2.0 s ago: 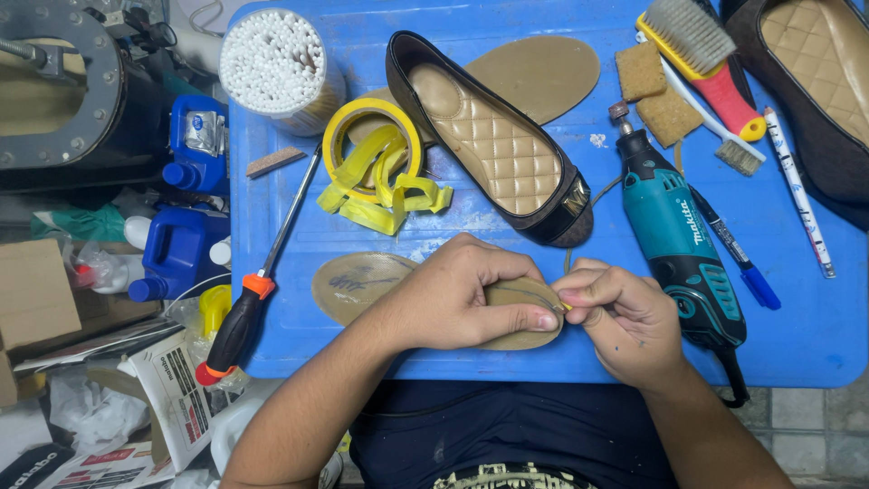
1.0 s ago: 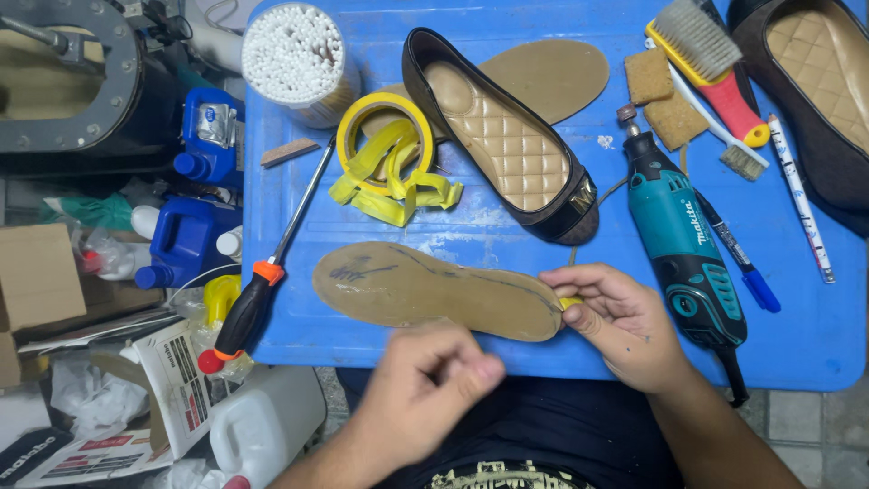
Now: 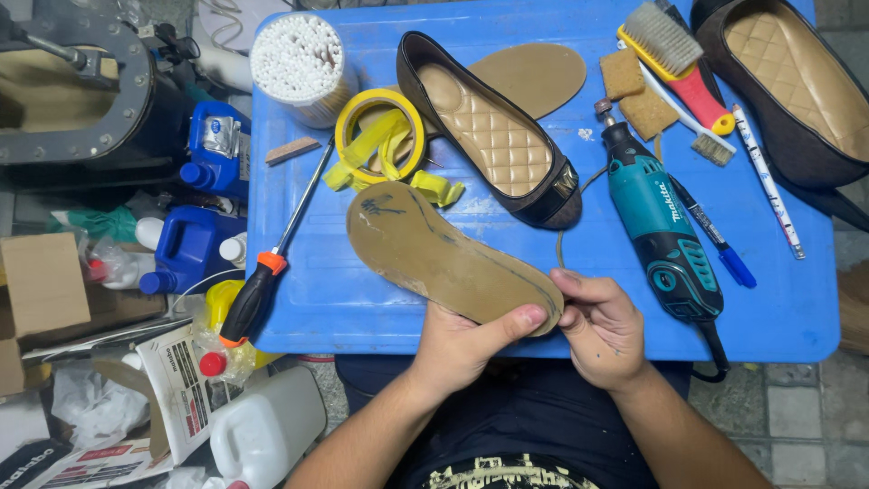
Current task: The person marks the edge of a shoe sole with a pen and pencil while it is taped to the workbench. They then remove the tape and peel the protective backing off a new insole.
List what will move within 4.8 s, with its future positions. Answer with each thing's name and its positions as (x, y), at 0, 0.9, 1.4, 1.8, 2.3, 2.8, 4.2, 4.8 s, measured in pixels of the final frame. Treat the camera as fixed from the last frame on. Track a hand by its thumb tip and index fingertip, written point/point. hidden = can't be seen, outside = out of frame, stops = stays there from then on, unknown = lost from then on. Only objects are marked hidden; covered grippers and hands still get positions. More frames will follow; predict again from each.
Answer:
tan rubber sole with pen marks: (448, 262) (441, 254) (435, 255) (425, 222) (454, 169) (460, 187) stops
left hand: (536, 313)/(534, 290) (531, 300)/(535, 282) (521, 302)/(524, 279) (538, 309)/(548, 277) (546, 249)/(547, 214) (544, 253)/(546, 223) (540, 268)/(548, 238) (541, 272)/(549, 240)
right hand: (560, 313)/(561, 279) (553, 304)/(550, 281) (553, 309)/(544, 277) (577, 313)/(588, 275) (577, 266)/(582, 226) (577, 271)/(577, 234) (573, 278)/(575, 254) (571, 277)/(577, 253)

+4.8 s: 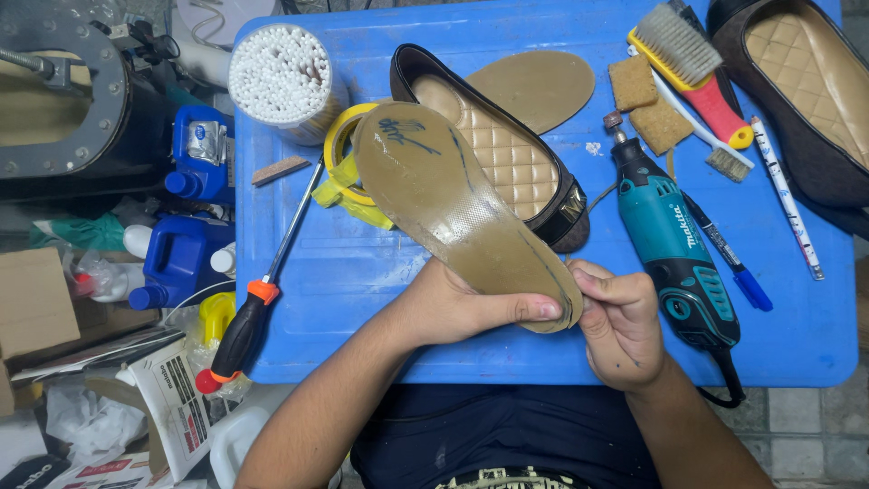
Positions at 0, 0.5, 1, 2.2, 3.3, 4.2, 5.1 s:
tan rubber sole with pen marks: (458, 215) (456, 215) (451, 193) (426, 201) (432, 211) stops
small yellow cutter: hidden hidden hidden hidden (557, 297) (527, 318) hidden
left hand: (546, 313)/(554, 275) (546, 312)/(551, 274) (492, 236)/(500, 213) (496, 254)/(478, 232) (475, 242)/(463, 228) (462, 224)/(460, 206) (473, 233)/(466, 219)
right hand: (576, 308)/(585, 285) (577, 305)/(582, 285) (556, 289)/(549, 260) (547, 311)/(547, 289) (536, 307)/(533, 290) (519, 328)/(532, 305) (533, 311)/(547, 297)

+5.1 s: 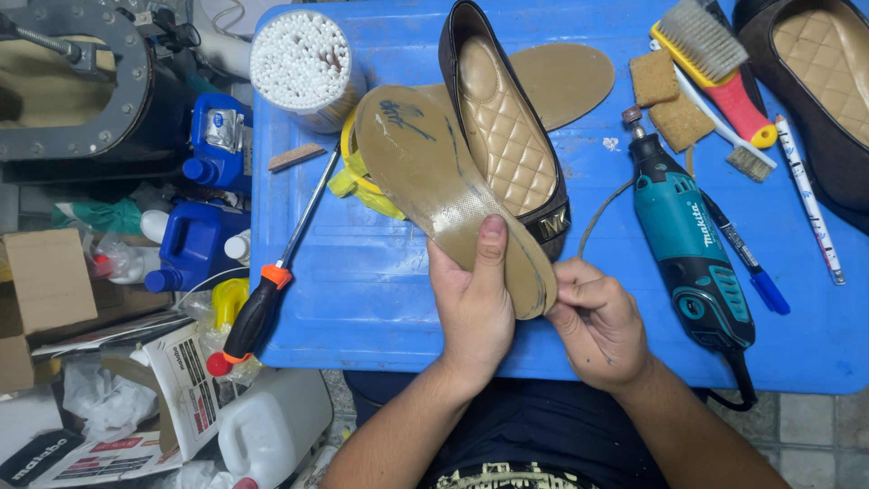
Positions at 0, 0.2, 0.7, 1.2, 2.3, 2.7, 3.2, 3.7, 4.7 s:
tan rubber sole with pen marks: (451, 198) (454, 201) (452, 205) (446, 204) (430, 200) (439, 200) (444, 200) (450, 203) (466, 203)
left hand: (492, 225)/(485, 211) (499, 229)/(488, 215) (500, 236)/(485, 217) (505, 244)/(486, 222) (518, 261)/(497, 236) (521, 264)/(502, 238) (524, 267)/(512, 241) (529, 268)/(513, 245) (521, 266)/(506, 239)

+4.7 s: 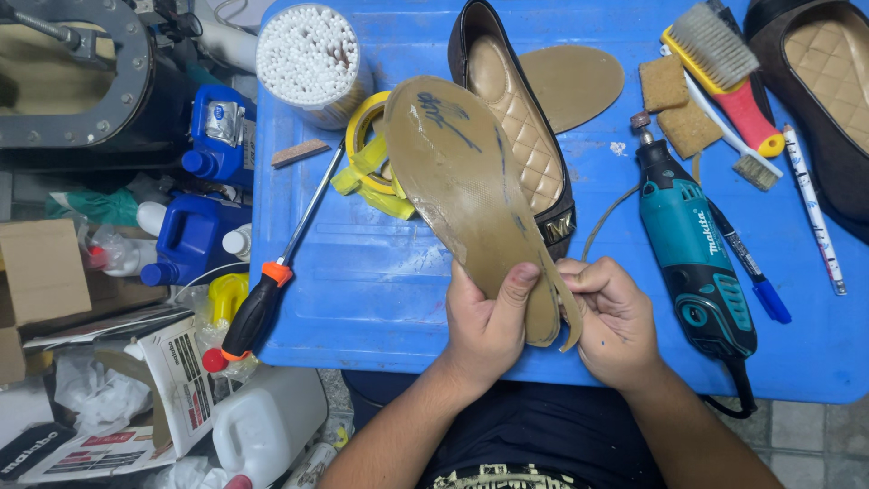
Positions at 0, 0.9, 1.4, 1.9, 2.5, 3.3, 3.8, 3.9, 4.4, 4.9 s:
left hand: (528, 270)/(513, 243) (531, 269)/(513, 238) (518, 255)/(501, 224) (527, 263)/(507, 233) (533, 271)/(516, 241) (541, 275)/(530, 252) (525, 264)/(512, 240) (523, 261)/(512, 240) (520, 258)/(512, 238) (531, 270)/(519, 246)

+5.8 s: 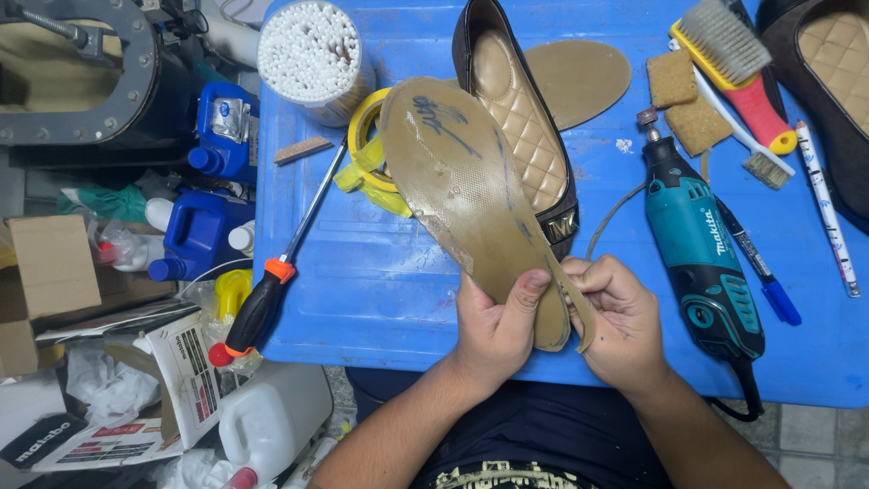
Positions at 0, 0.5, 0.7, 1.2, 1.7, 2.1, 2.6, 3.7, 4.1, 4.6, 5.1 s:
tan rubber sole with pen marks: (472, 209) (484, 200) (496, 198) (479, 189) (483, 197) (490, 198) (489, 211) (464, 207) (467, 214) (463, 207) (467, 207)
left hand: (538, 276)/(530, 255) (528, 272)/(524, 243) (509, 259)/(500, 230) (517, 249)/(485, 227) (521, 270)/(487, 235) (514, 261)/(492, 235) (504, 251)/(483, 223) (538, 294)/(476, 244) (539, 294)/(478, 241) (537, 293)/(477, 239) (537, 293)/(484, 240)

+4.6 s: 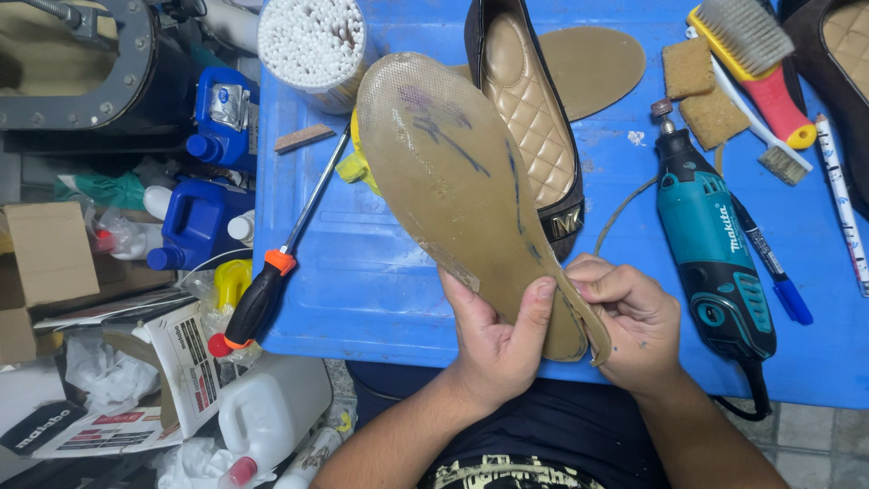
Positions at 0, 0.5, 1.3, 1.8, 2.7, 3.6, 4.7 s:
tan rubber sole with pen marks: (467, 201) (472, 200) (476, 193) (483, 199) (489, 203) (492, 208) (405, 263)
left hand: (542, 290)/(481, 234) (542, 290)/(489, 235) (542, 286)/(496, 233) (534, 272)/(497, 227) (544, 281)/(512, 235) (517, 271)/(501, 224) (423, 292)/(408, 251)
right hand: (567, 307)/(579, 300) (567, 302)/(578, 302) (570, 297)/(577, 297) (565, 299)/(572, 296) (570, 296)/(576, 296) (560, 296)/(561, 281) (565, 339)/(550, 328)

